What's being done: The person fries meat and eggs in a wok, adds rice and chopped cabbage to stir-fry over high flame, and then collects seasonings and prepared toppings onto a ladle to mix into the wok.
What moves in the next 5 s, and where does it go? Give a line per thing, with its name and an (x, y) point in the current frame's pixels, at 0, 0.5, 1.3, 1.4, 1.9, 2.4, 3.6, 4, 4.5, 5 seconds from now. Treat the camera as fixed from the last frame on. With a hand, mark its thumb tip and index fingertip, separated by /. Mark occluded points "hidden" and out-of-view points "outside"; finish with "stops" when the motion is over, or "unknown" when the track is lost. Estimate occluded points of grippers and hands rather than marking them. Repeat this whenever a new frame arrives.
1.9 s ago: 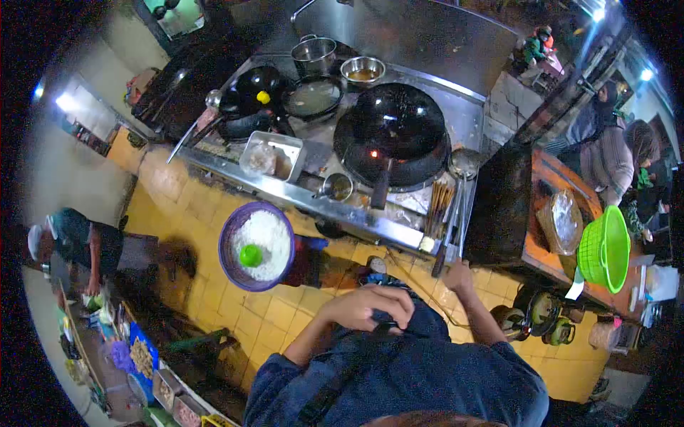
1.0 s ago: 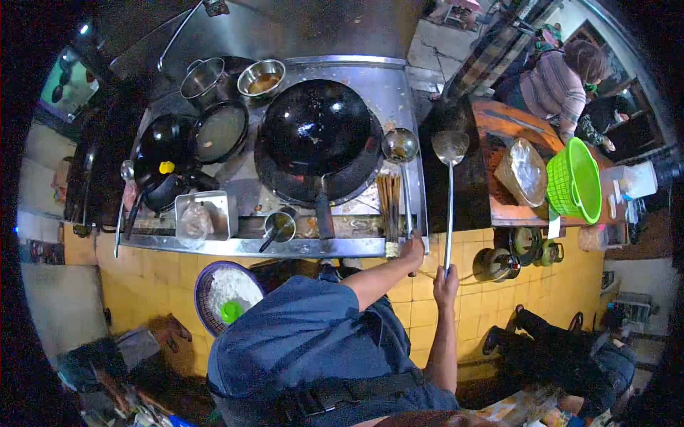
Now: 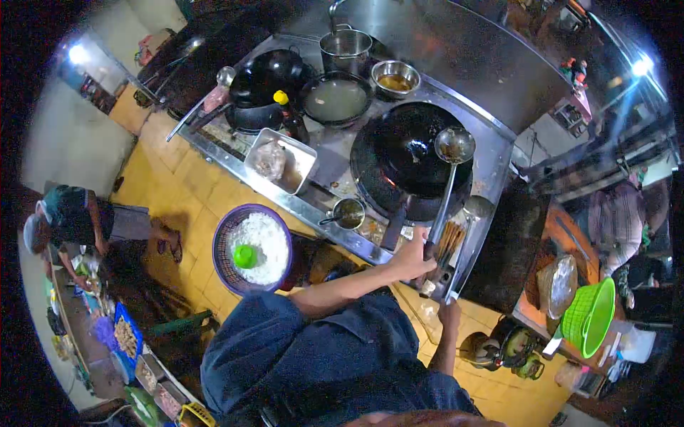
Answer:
long steel ladle with dark handle: (446, 194) (412, 93) (412, 100) (424, 109) (424, 125) (418, 125) (390, 166) stops
long steel wok spatula: (464, 251) (454, 276) stops
left hand: (432, 257)/(423, 234) (387, 188)/(370, 152) (299, 334)/(301, 338) (295, 323)/(295, 326) (280, 304)/(280, 307) (271, 310)/(273, 312) (285, 334)/(290, 333) (284, 325)/(289, 326) (281, 325)/(285, 326) (276, 319)/(279, 320)
right hand: (445, 293)/(449, 294) (409, 112)/(408, 119) (420, 120)/(420, 125) (435, 135)/(434, 137) (435, 150)/(431, 153) (423, 162)/(420, 164) (262, 164)/(263, 161) (267, 168)/(271, 167) (273, 169)/(276, 168) (275, 165)/(273, 164)

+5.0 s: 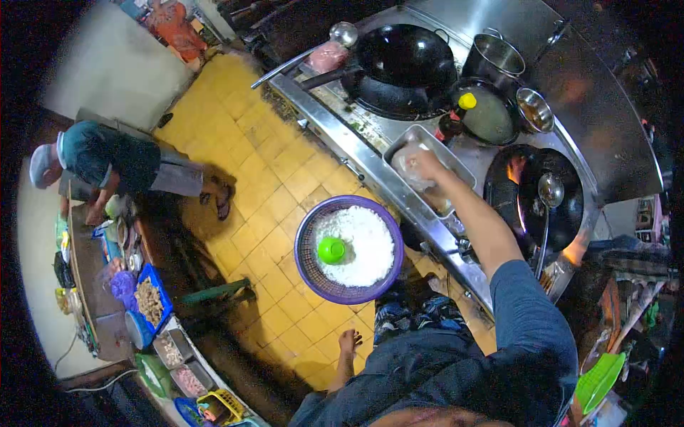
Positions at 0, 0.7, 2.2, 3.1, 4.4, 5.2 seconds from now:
long steel ladle with dark handle: (546, 226) (546, 226) hidden (570, 276) hidden (549, 273)
left hand: (352, 326)/(354, 326) (352, 322)/(352, 323) (355, 336)/(362, 336) (370, 323)/(368, 323) (375, 312)/(377, 313) (392, 301)/(389, 300)
right hand: (412, 165)/(408, 162) (423, 169)/(425, 166) (475, 114)/(476, 112) (561, 310)/(566, 300) (560, 307)/(562, 304) (532, 298)/(542, 291)

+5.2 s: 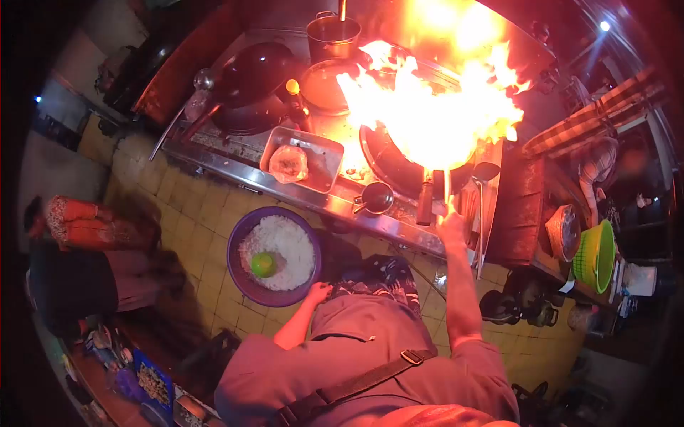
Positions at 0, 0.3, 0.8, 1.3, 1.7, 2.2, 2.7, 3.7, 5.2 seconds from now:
long steel ladle with dark handle: (447, 184) (445, 185) (454, 183) (459, 166) (466, 172) (470, 184) (474, 175) (465, 182) hidden
left hand: (332, 283)/(330, 284) (332, 286)/(330, 286) (337, 279)/(333, 279) (340, 279)/(337, 280) (338, 283)/(336, 285) (351, 291)/(348, 294) (333, 291)/(335, 295) (336, 282)/(333, 283) (355, 423)/(354, 420)
right hand: (448, 216)/(456, 205) (468, 238)/(474, 215) (467, 228)/(474, 207) (472, 209)/(478, 190) (474, 208)/(481, 191) (479, 209)/(478, 189) (483, 203)/(485, 183) (478, 220)/(483, 204) (303, 328)/(289, 318)

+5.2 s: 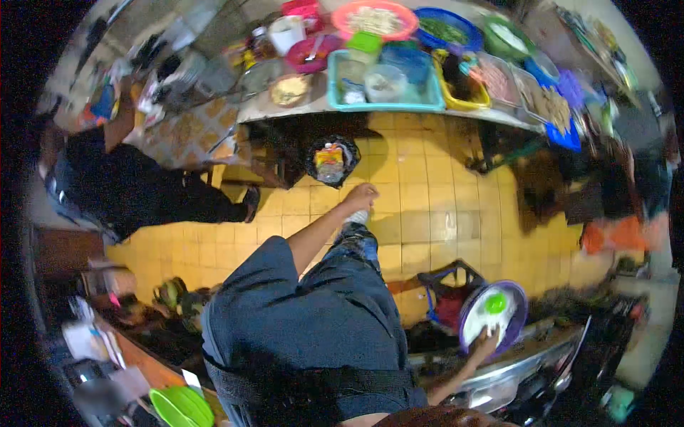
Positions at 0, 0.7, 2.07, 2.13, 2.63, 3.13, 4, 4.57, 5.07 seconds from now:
metal spoon: (291, 92) (286, 83) (489, 386) (464, 419) outside (398, 174) (294, 90) stops
left hand: (378, 192)/(377, 191) (276, 105)/(270, 103) (439, 233)/(439, 232) (453, 255)/(452, 253) (453, 301)/(451, 296) (405, 182)/(405, 190) (325, 165)/(326, 159) (368, 156)/(367, 158) (366, 170)/(366, 171)
right hand: (486, 323)/(495, 321) (298, 87)/(299, 84) (472, 390)/(471, 387) (453, 415)/(454, 415) outside (416, 197)/(410, 194) (495, 79)/(499, 65) (489, 86)/(497, 83) (488, 82)/(492, 85)

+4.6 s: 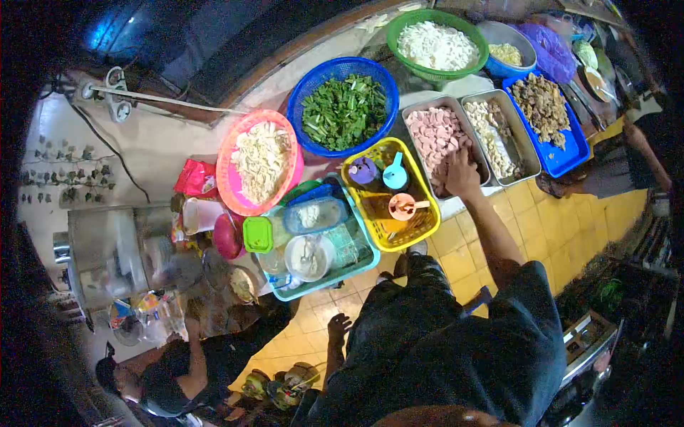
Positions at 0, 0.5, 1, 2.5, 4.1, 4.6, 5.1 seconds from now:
handful of pink sausage slices: (453, 162) (443, 164) (464, 157) outside stops
left hand: (340, 314)/(342, 310) (348, 311)/(350, 309) (356, 288)/(359, 285) outside/(478, 425) (445, 403)/(445, 395) (420, 331)/(415, 319) (474, 260)/(473, 250)
right hand: (443, 165)/(454, 150) (440, 159)/(447, 157) (462, 149)/(458, 149) outside outside outside (586, 157)/(591, 144)

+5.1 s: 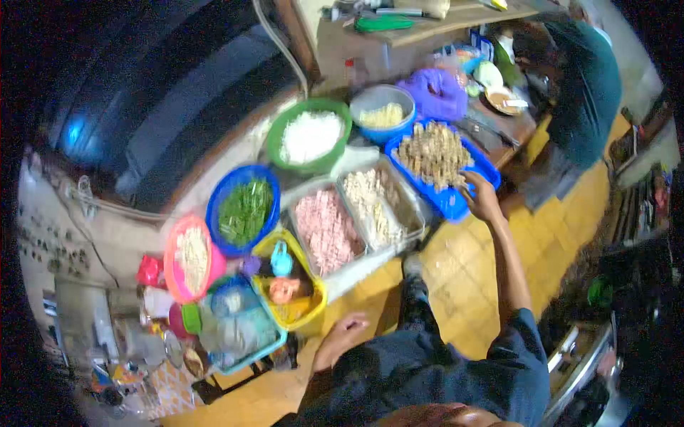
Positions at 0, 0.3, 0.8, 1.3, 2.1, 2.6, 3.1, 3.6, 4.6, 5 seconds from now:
brown egg: hidden hidden hidden hidden (448, 104) (491, 133) (492, 402) outside outside hidden
pair of light brown eggs: hidden hidden hidden hidden (440, 85) (492, 116) (515, 391) outside hidden hidden
left hand: (364, 321)/(365, 313) (401, 257)/(398, 254) (403, 221)/(397, 224) (399, 221)/(392, 226) (433, 100)/(431, 98) (492, 135)/(492, 117) (487, 401)/(510, 403) outside outside outside
right hand: (461, 186)/(462, 170) (436, 91)/(432, 86) (418, 100)/(416, 98) (417, 100)/(414, 95) (437, 81)/(436, 84) (498, 114)/(485, 112) (522, 395)/(521, 381) outside outside outside

